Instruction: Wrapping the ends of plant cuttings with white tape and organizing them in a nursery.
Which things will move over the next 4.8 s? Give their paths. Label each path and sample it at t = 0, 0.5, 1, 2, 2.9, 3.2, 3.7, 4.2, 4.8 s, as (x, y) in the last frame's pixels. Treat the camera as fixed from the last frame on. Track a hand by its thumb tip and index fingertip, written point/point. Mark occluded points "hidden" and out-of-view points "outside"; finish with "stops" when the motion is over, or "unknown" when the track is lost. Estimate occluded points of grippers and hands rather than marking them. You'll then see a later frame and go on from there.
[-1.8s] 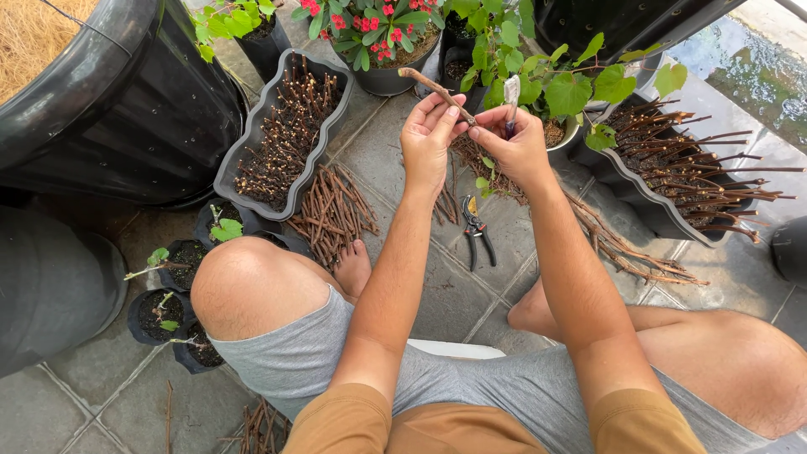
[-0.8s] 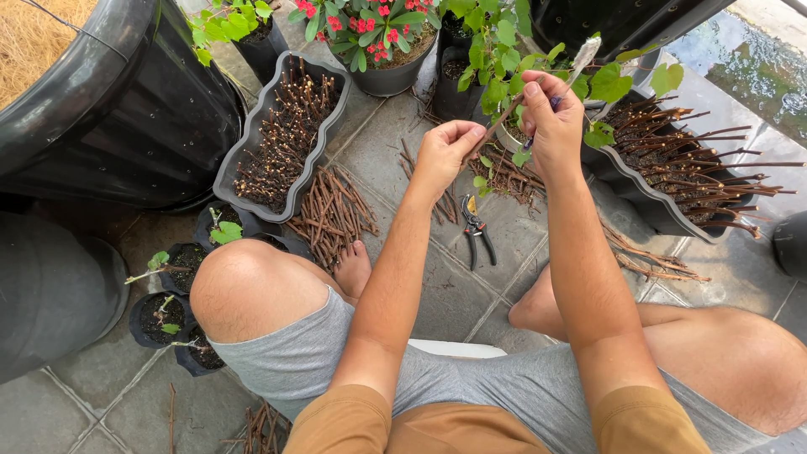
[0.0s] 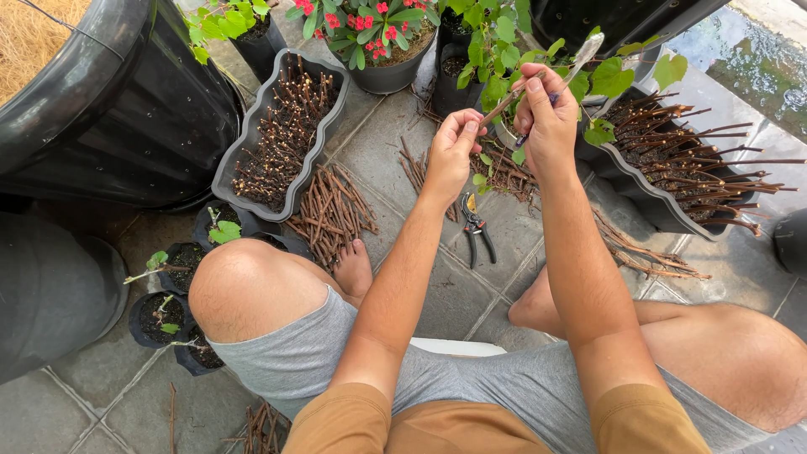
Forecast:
brown woody plant cutting: (499, 108) (504, 106) (496, 83) (458, 111) (459, 115) stops
small purple-handled knife with white-wrapped tip: (566, 82) (574, 79) (527, 93) (501, 107) (502, 107) (501, 108) (507, 103) (501, 107) (501, 108)
left hand: (475, 122)/(481, 118) (480, 122)/(488, 114) (477, 118)/(476, 107) (455, 119)/(457, 112) (445, 110)/(450, 103) (449, 104)/(453, 94) (446, 103)/(458, 94) (453, 116)/(444, 91) (448, 116)/(443, 93)
right hand: (530, 78)/(524, 70) (535, 76)/(530, 65) (480, 109)/(487, 100) (469, 129)/(468, 120) (470, 137)/(469, 128) (471, 139)/(470, 128) (473, 134)/(467, 126) (472, 139)/(472, 131) (473, 139)/(474, 133)

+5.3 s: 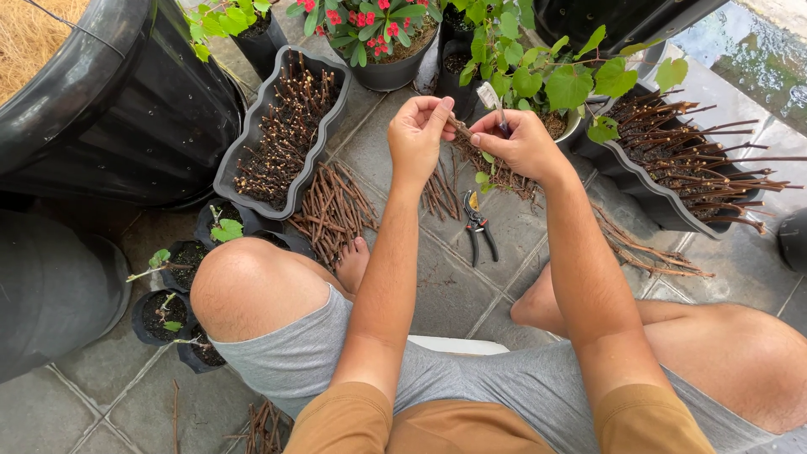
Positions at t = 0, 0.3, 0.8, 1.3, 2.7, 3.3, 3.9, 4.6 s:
brown woody plant cutting: (460, 127) (462, 104) (488, 111) (487, 109) (512, 74) (517, 71) (513, 68) (521, 78)
small purple-handled knife with white-wrapped tip: (497, 110) (507, 98) (521, 94) (533, 87) (544, 87) (523, 92) (523, 90) (533, 89)
left hand: (449, 99)/(446, 105) (479, 117)/(473, 101) (483, 127)/(483, 114) (484, 125)/(487, 113) (492, 131)/(499, 119) (486, 128)/(485, 113) stops
right hand: (473, 144)/(472, 138) (473, 124)/(477, 119) (486, 115)/(486, 108) (500, 111)/(496, 105) (498, 100)/(496, 93) (489, 124)/(492, 116) (492, 120)/(494, 115) (501, 116)/(500, 115)

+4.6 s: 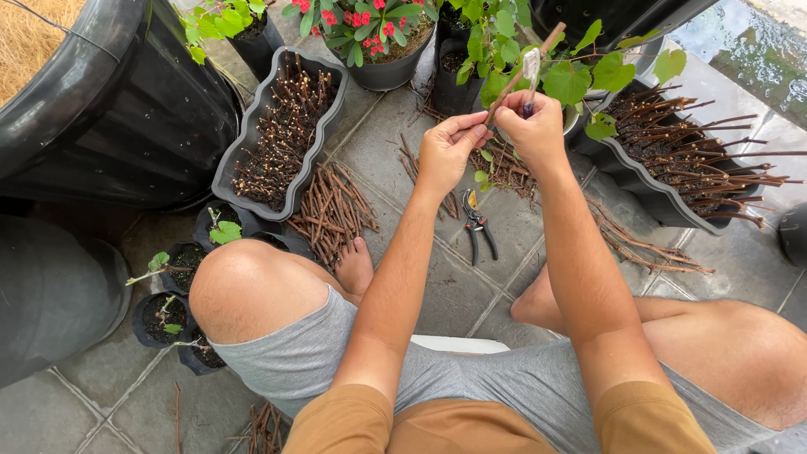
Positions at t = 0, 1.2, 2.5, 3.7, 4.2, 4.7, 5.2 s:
small purple-handled knife with white-wrapped tip: (531, 84) (541, 81) (557, 76) stops
left hand: (486, 126)/(486, 112) (490, 126)/(491, 116) (488, 131)/(492, 122) stops
right hand: (500, 112)/(499, 112) (502, 109)/(502, 104) (516, 102)/(505, 102) (512, 104)/(513, 102) (515, 107)/(513, 106) (517, 99)/(512, 98) (517, 95)/(507, 93)

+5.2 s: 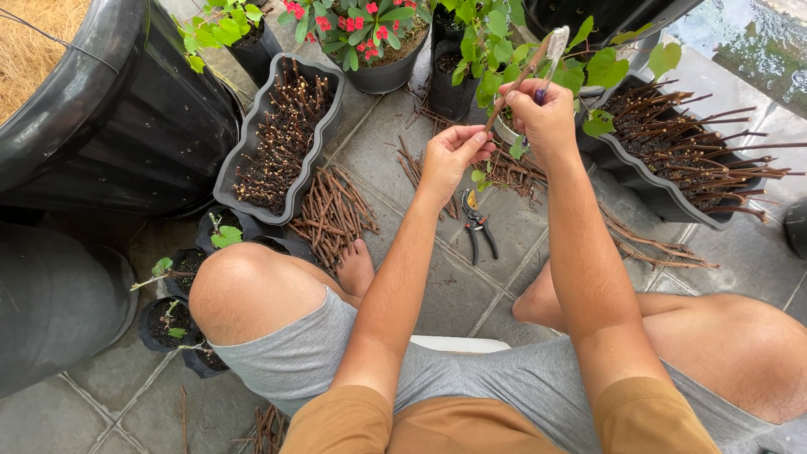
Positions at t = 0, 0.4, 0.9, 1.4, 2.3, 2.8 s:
brown woody plant cutting: (517, 82) (499, 90) (500, 83) (499, 89) (465, 91) (447, 101)
small purple-handled knife with white-wrapped tip: (550, 69) (522, 83) (528, 77) (527, 79) (505, 89) (489, 102)
left hand: (484, 135)/(486, 128) (484, 127)/(482, 117) (486, 129)/(483, 118) (480, 133)/(486, 135) (464, 122)/(464, 114) (452, 124)/(455, 120)
right hand: (508, 95)/(499, 93) (487, 109)/(481, 100) (492, 96)/(484, 95) (487, 100)/(495, 108) (469, 123)/(471, 102) (462, 133)/(462, 116)

